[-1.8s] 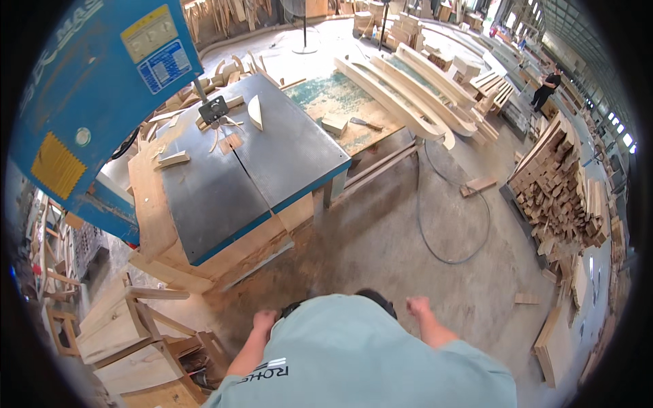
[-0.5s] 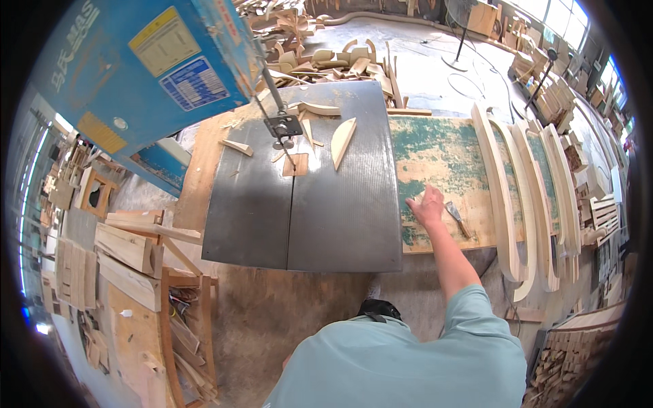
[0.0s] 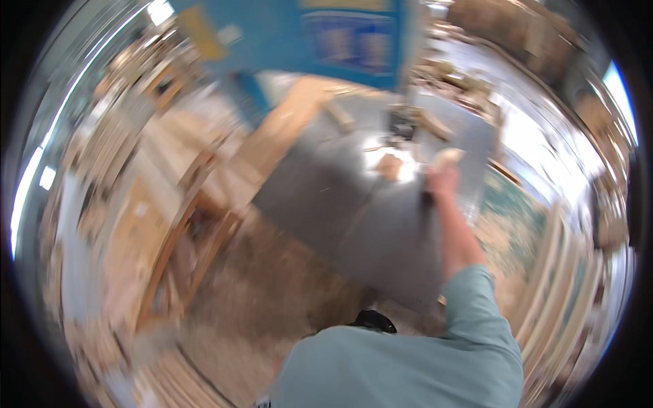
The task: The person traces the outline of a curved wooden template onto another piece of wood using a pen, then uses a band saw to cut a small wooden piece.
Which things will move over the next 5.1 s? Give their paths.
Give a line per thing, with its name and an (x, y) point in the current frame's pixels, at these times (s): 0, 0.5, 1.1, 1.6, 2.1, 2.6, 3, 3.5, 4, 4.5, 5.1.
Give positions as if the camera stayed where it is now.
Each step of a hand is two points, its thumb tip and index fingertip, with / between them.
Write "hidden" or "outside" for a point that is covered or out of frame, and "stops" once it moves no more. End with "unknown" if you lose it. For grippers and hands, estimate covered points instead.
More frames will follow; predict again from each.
small crescent-shaped wood piece: (445, 161) (416, 235) (175, 305) (153, 274) (151, 268) (150, 268) (148, 267) (148, 265) (150, 264) (152, 264) (146, 263)
left hand: (286, 344)/(289, 349) (287, 333)/(290, 334) (182, 302)/(188, 300) (158, 279)/(161, 277) (156, 273)/(161, 272) (158, 273)/(163, 271) (158, 272)/(163, 270) (156, 265)/(163, 266) (158, 265)/(164, 266) (155, 271)/(160, 274) (155, 272)/(146, 254)
right hand: (432, 164)/(450, 161) (417, 238)/(427, 220) (193, 304)/(182, 292) (167, 261)/(170, 259) (167, 253)/(170, 249) (160, 251)/(167, 246) (150, 255)/(157, 239) (149, 254)/(156, 242) (151, 256)/(158, 241) (149, 249)/(154, 234) (163, 262)/(160, 251)

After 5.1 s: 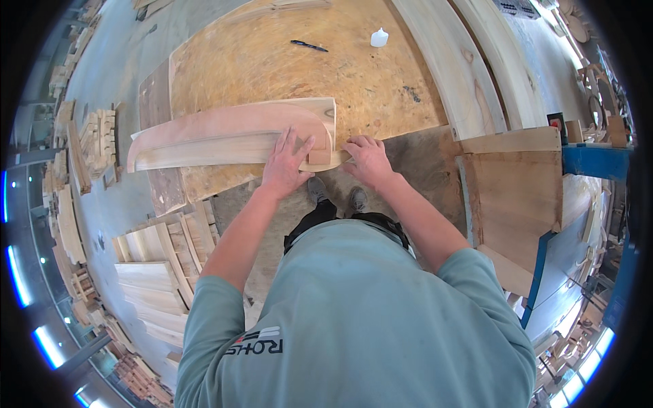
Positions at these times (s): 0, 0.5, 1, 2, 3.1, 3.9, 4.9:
small crescent-shaped wood piece: (322, 166) (325, 165) (321, 168) (343, 168) (248, 247) (158, 233) (131, 140)
long curved pinkish wooden template: (235, 120) (234, 121) (234, 120) (224, 134) (203, 121) (186, 126) (201, 129)
left hand: (309, 174)/(314, 137) (309, 173)/(314, 139) (312, 175)/(316, 137) (320, 183)/(316, 152) (258, 262)/(244, 262) (166, 237)/(167, 241) (131, 146)/(136, 140)
right hand: (345, 170)/(345, 146) (343, 170)/(346, 147) (329, 167)/(333, 136) (318, 59)/(322, 45) (301, 126)/(294, 89) (217, 136)/(209, 103) (138, 140)/(143, 121)

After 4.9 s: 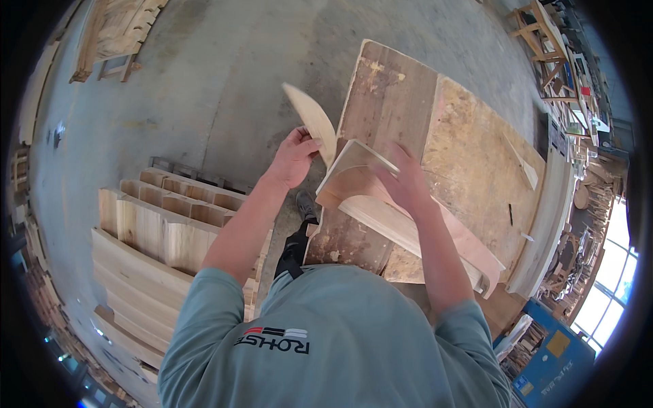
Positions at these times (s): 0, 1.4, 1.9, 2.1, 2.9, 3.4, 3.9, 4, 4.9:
small crescent-shaped wood piece: (314, 120) (321, 174) (345, 166) (355, 164) (354, 163) (356, 164) (352, 165) (349, 165) (346, 164)
long curved pinkish wooden template: (439, 216) (439, 216) (438, 222) (439, 224) (432, 220) (433, 223) (425, 225) stops
left hand: (317, 139)/(318, 127) (305, 187)/(309, 183) (326, 172)/(330, 167) (338, 167)/(342, 165) (340, 165)/(341, 166) (342, 165)/(343, 166) (335, 166)/(337, 166) (331, 165)/(335, 164) (328, 169)/(331, 168)
right hand: (375, 169)/(388, 141) (405, 172)/(407, 164) (387, 215)/(400, 175) (388, 213)/(403, 175) (389, 211)/(401, 175) (388, 210)/(401, 177) stops

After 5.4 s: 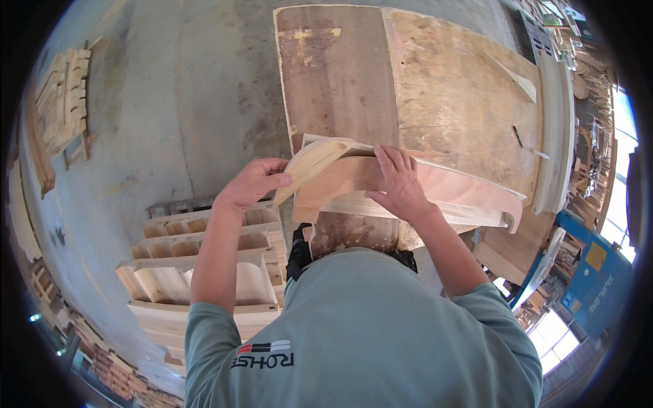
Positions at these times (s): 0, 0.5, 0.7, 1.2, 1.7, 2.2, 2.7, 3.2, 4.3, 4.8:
small crescent-shaped wood piece: (309, 165) (310, 164) (310, 163) (298, 204) (427, 266) (493, 261) (532, 228) (517, 174) hidden (530, 178)
long curved pinkish wooden template: (423, 181) (423, 183) (422, 181) (437, 197) stops
left hand: (291, 178)/(297, 170) (291, 175)/(298, 167) (290, 174)/(296, 166) (271, 226)/(281, 208) (407, 264)/(406, 250) (473, 246)/(476, 236) (520, 229)/(523, 210) (472, 192)/(464, 183) (469, 209)/(465, 200) (460, 229)/(456, 221)
right hand: (370, 194)/(377, 146) (379, 199)/(395, 147) (377, 198)/(393, 148) (370, 231)/(394, 182) (439, 261)/(434, 245) (491, 263)/(490, 253) (518, 236)/(524, 225) (512, 181)/(520, 175) (522, 146)/(531, 132) (513, 95)/(516, 83)

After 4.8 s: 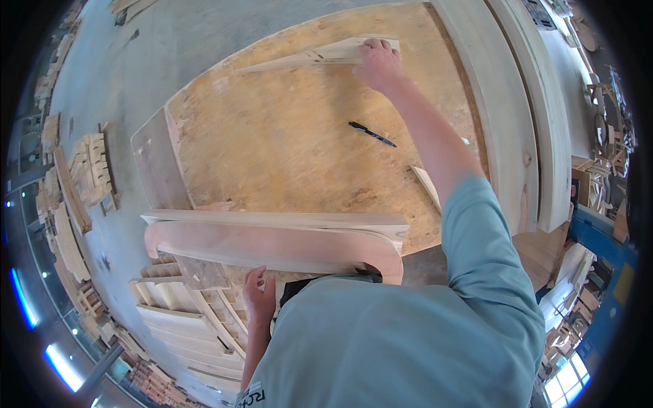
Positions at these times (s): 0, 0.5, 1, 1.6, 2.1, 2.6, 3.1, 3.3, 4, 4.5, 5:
black pen: (372, 134) (362, 129) (362, 124) (402, 156) (421, 172) (390, 146) (349, 52) (357, 44) (333, 53) (314, 77) (206, 158)
long tapered wood offcut: (332, 53) (332, 53) (332, 53) (332, 53) (332, 53) (332, 53) (332, 53) (332, 53) (321, 64) (292, 83) (184, 169)
left hand: (271, 275)/(264, 265) (277, 267)/(272, 257) (279, 268)/(272, 258) (279, 268)/(275, 257) (286, 258)/(283, 247) (290, 272)/(286, 263) (292, 284)/(286, 277) (285, 291)/(278, 285) (283, 297)/(278, 289) (251, 280)/(246, 271) (189, 243)/(186, 219)
right hand: (359, 70)/(361, 49) (366, 130)/(371, 120) (365, 128)/(368, 124) (396, 165)/(400, 161) (412, 179)/(418, 178) (385, 153)/(397, 151) (361, 69)/(356, 41) (366, 57)/(363, 35) (345, 58)/(348, 54) (332, 82)/(321, 61) (236, 161)/(222, 137)

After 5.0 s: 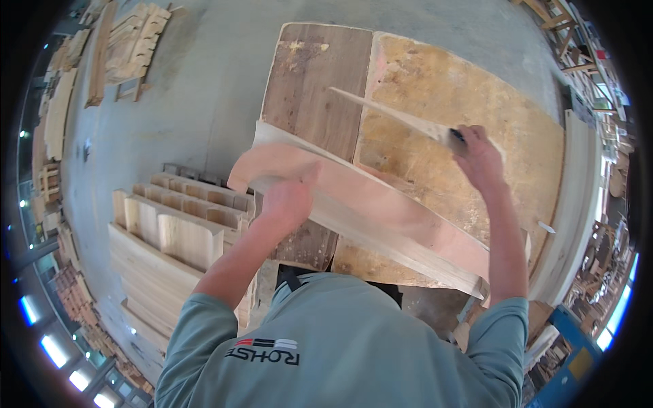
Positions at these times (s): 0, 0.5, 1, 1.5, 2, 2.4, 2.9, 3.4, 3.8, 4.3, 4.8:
black pen: (457, 140) (370, 78) (380, 132) (388, 161) (398, 184) stops
long tapered wood offcut: (426, 128) (245, 48) (229, 126) (233, 140) (241, 142) (242, 137) (252, 135) (283, 142) (289, 144) (281, 141) (259, 137)
left hand: (303, 197)/(312, 166) (312, 163)/(294, 122) (230, 167)/(236, 157) (229, 160)/(236, 157) (233, 153)/(240, 150) (232, 148)/(242, 148) (231, 148)/(242, 145) (224, 151)/(234, 145) (221, 152)/(230, 146) (224, 152)/(234, 147) (230, 149)/(240, 146)
right hand: (458, 158)/(461, 129) (333, 69)/(352, 93) (367, 103)/(362, 123) (379, 132)/(374, 145) (392, 156)/(388, 172) (394, 158)/(388, 168) (394, 159)/(387, 170) (388, 158)/(381, 173) (386, 160)/(379, 175) (391, 158)/(381, 174) (395, 156)/(383, 171)

